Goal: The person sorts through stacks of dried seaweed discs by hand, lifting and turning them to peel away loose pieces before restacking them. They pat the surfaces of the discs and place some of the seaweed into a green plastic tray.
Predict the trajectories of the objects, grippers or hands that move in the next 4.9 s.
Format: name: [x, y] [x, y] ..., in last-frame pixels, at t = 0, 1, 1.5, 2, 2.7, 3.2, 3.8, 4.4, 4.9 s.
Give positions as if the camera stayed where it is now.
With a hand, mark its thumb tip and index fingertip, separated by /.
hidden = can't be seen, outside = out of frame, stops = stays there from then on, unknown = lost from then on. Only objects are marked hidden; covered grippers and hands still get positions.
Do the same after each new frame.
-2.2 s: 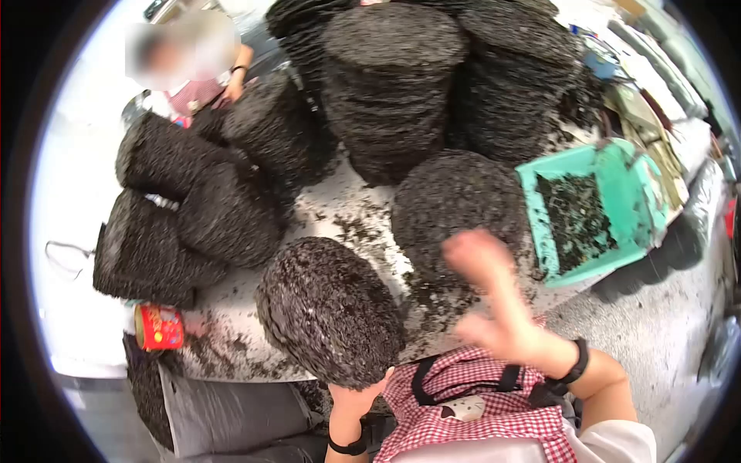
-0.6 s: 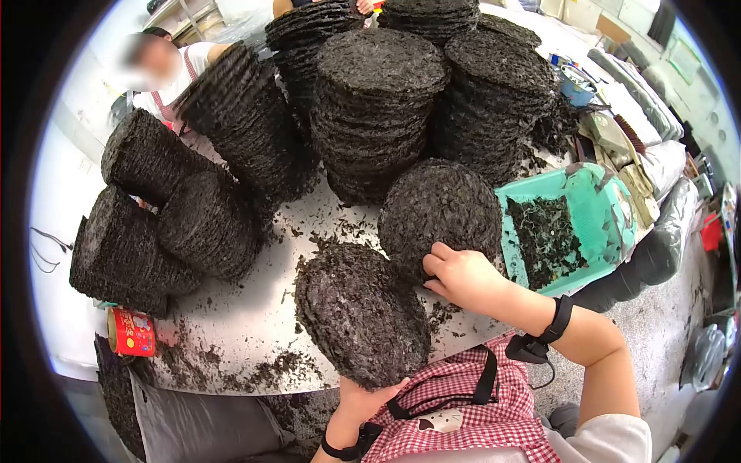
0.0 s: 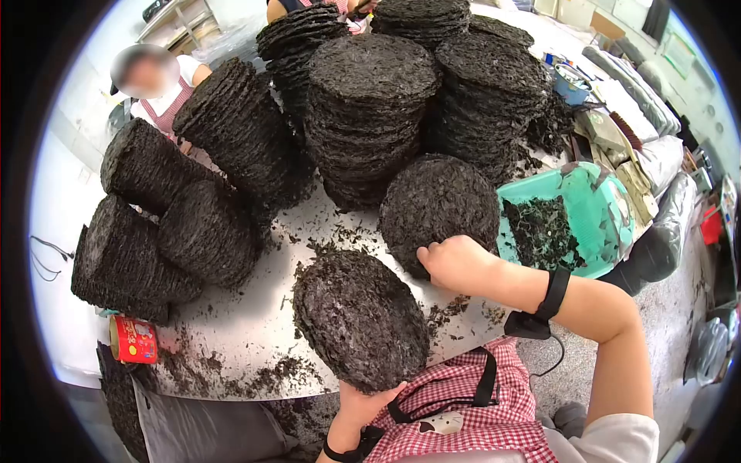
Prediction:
handful of dried seaweed discs: [360, 321] [360, 322] [357, 320] [358, 318] [332, 323] [348, 318] [333, 327] [343, 335] [312, 279]
left hand: [404, 385]/[379, 352] [403, 385]/[375, 351] [398, 379]/[368, 347] [404, 374]/[373, 344] [381, 373]/[346, 349] [394, 373]/[353, 342] [375, 378]/[347, 353] [376, 379]/[347, 355] [321, 327]/[308, 315]
right hand: [437, 272]/[435, 258] [454, 257]/[461, 254] [498, 236]/[482, 242] [506, 279]/[495, 275] [513, 229]/[510, 219] [406, 384]/[394, 348] [501, 246]/[496, 235] [437, 327]/[425, 299] [524, 248]/[524, 230]

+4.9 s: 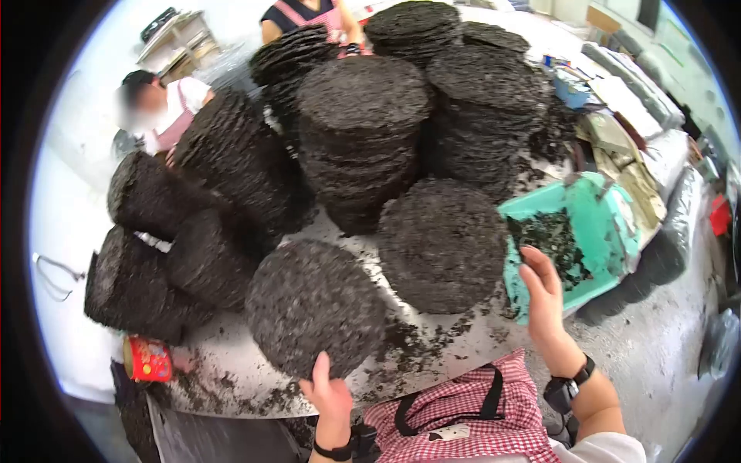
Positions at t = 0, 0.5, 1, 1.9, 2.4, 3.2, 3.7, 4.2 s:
short stack of dried seaweed discs: [442, 247] [442, 247] [443, 241] [420, 272] [444, 296] [518, 31] [481, 34] [476, 35]
left hand: [324, 355]/[313, 343] [442, 325]/[439, 288] [410, 256]/[349, 234] [348, 281]/[380, 277] [339, 307]/[377, 299] [366, 367]/[371, 347] [360, 367]/[365, 349] [360, 371]/[366, 352]
right hand: [524, 270]/[525, 252] [528, 267]/[520, 260] [500, 219]/[519, 192] [495, 253]/[481, 260] [511, 288]/[493, 289] [581, 64]/[559, 74] [533, 57]/[514, 56] [533, 60]/[526, 65]

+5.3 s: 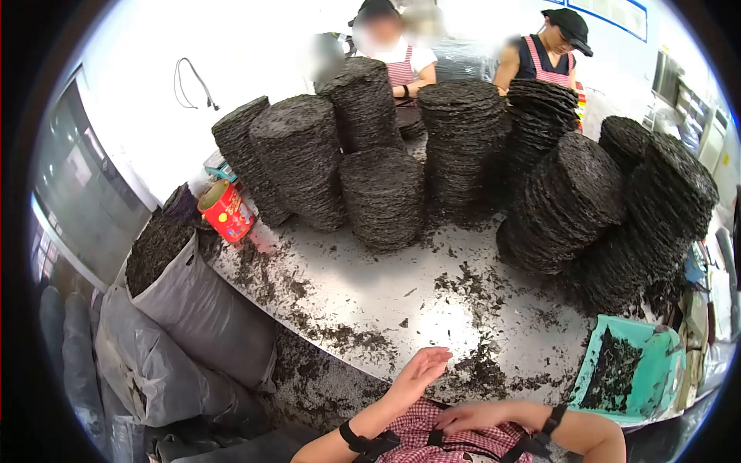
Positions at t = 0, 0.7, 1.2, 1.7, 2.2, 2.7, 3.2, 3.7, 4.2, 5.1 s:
medium stack of dried seaweed discs: [382, 198] [382, 198] [382, 198] [384, 199] [421, 283] [419, 283] [403, 245] [409, 251] [416, 257] [416, 257]
handful of dried seaweed discs: hidden hidden hidden hidden hidden hidden hidden [440, 248] [469, 324] [480, 354]
left hand: [442, 364]/[447, 350] [397, 335]/[393, 318] [396, 253]/[379, 208] [388, 216]/[386, 178] [385, 323]/[419, 283] [393, 332]/[416, 295] [369, 254]/[341, 241] [419, 288]/[379, 246] [462, 375]/[451, 340] [454, 392]/[447, 362]
right hand: [448, 432]/[436, 421] [434, 335]/[434, 321] [460, 333]/[457, 318] [462, 332]/[459, 319] [464, 336]/[465, 326] [466, 340]/[485, 305] [406, 302]/[409, 253] [425, 329]/[459, 281] [461, 382]/[495, 343] [465, 416]/[493, 379]

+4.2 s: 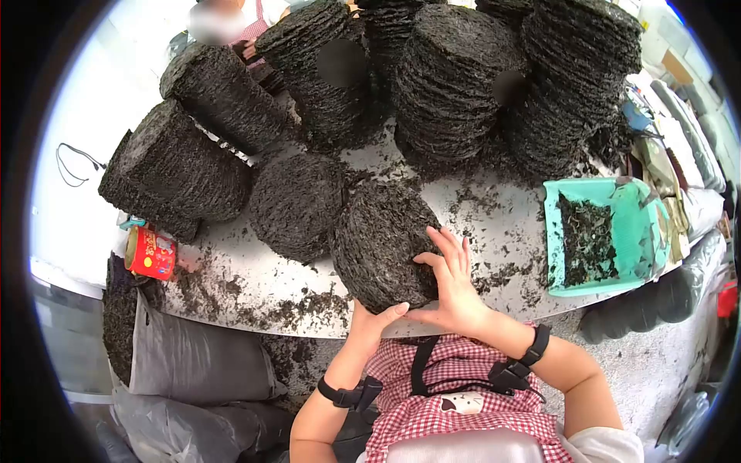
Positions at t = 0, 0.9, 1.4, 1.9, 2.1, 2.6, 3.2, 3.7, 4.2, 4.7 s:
handful of dried seaweed discs: [387, 247] [413, 275] [375, 278] [355, 279] [359, 270] [367, 282] [373, 281] [394, 283] [373, 280] [392, 277]
left hand: [405, 305]/[380, 270] [403, 329]/[387, 296] [352, 332]/[352, 304] [324, 342]/[333, 313] [331, 341]/[339, 304] [349, 342]/[349, 308] [365, 341]/[352, 307] [411, 345]/[392, 309] [385, 337]/[362, 302] [408, 339]/[394, 302]
right hand: [409, 314]/[423, 257] [426, 351]/[438, 299] [536, 244]/[550, 230] [440, 333]/[436, 312] [443, 323]/[461, 280] [511, 269]/[507, 253] [494, 296]/[504, 263] [437, 343]/[429, 303] [505, 289]/[513, 261] [428, 351]/[426, 293]

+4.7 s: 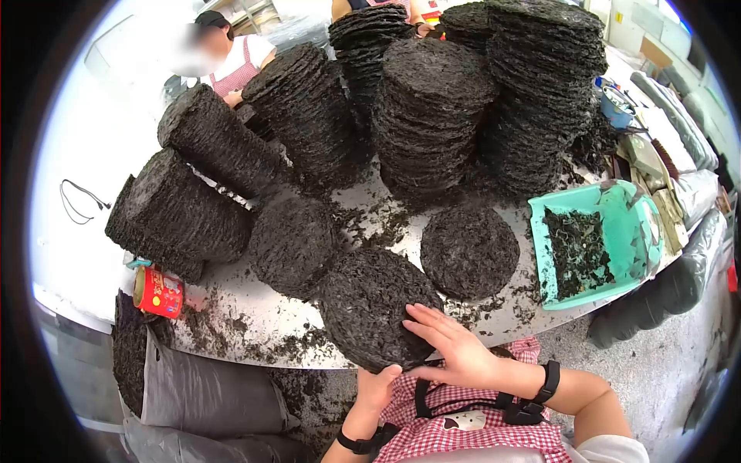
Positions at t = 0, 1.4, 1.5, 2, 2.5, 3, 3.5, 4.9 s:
handful of dried seaweed discs: [380, 309] [375, 307] [374, 310] [381, 308] [362, 307] [365, 313] [371, 303] [398, 294]
small pile of dried seaweed discs: [469, 251] [469, 251] [469, 251] [469, 251] [469, 251] [469, 251] [469, 251] [481, 241]
left hand: [398, 364]/[386, 331] [399, 357]/[380, 333] [396, 360]/[379, 335] [417, 369]/[407, 343] [382, 362]/[362, 334] [372, 365]/[357, 327] [393, 358]/[376, 330] [433, 355]/[411, 325]
right hand: [417, 375]/[410, 322] [413, 362]/[409, 338] [414, 365]/[410, 338] [427, 356]/[424, 312] [500, 291]/[512, 253] [466, 309]/[454, 284] [497, 299]/[509, 265] [526, 234]/[540, 220]

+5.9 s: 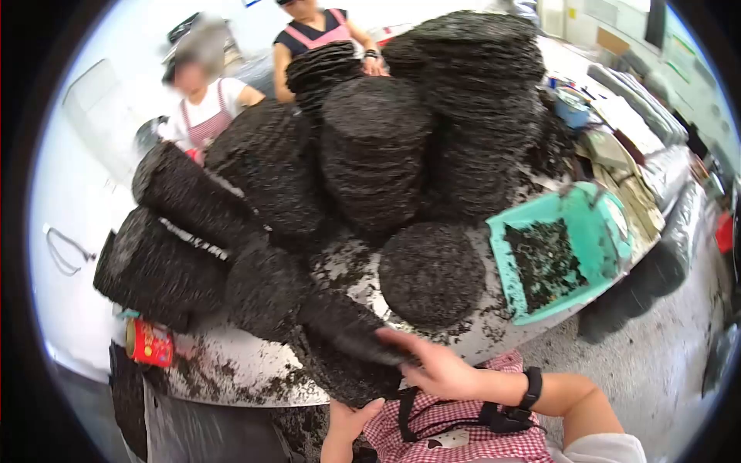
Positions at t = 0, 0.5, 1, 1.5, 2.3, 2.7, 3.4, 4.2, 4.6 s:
handful of dried seaweed discs: [347, 357] [345, 343] [331, 346] [319, 335] [320, 355] [314, 312] hidden hidden hidden
small pile of dried seaweed discs: [432, 274] [432, 274] [432, 274] [432, 274] [432, 274] [432, 274] [421, 277] [421, 287] [320, 96]
left hand: [379, 400]/[352, 371] [386, 391]/[361, 364] [369, 393]/[345, 367] [343, 378]/[339, 359] [344, 404]/[323, 369] [331, 364]/[305, 341] [398, 289]/[364, 275] [344, 316]/[339, 296] [341, 341]/[335, 326]
right hand: [405, 369]/[388, 334] [408, 377]/[399, 335] [457, 302]/[451, 289] [377, 402]/[356, 374] [392, 352]/[377, 329] [498, 286]/[504, 262] [457, 289]/[471, 242] [466, 274]/[467, 266] [385, 73]/[365, 81]

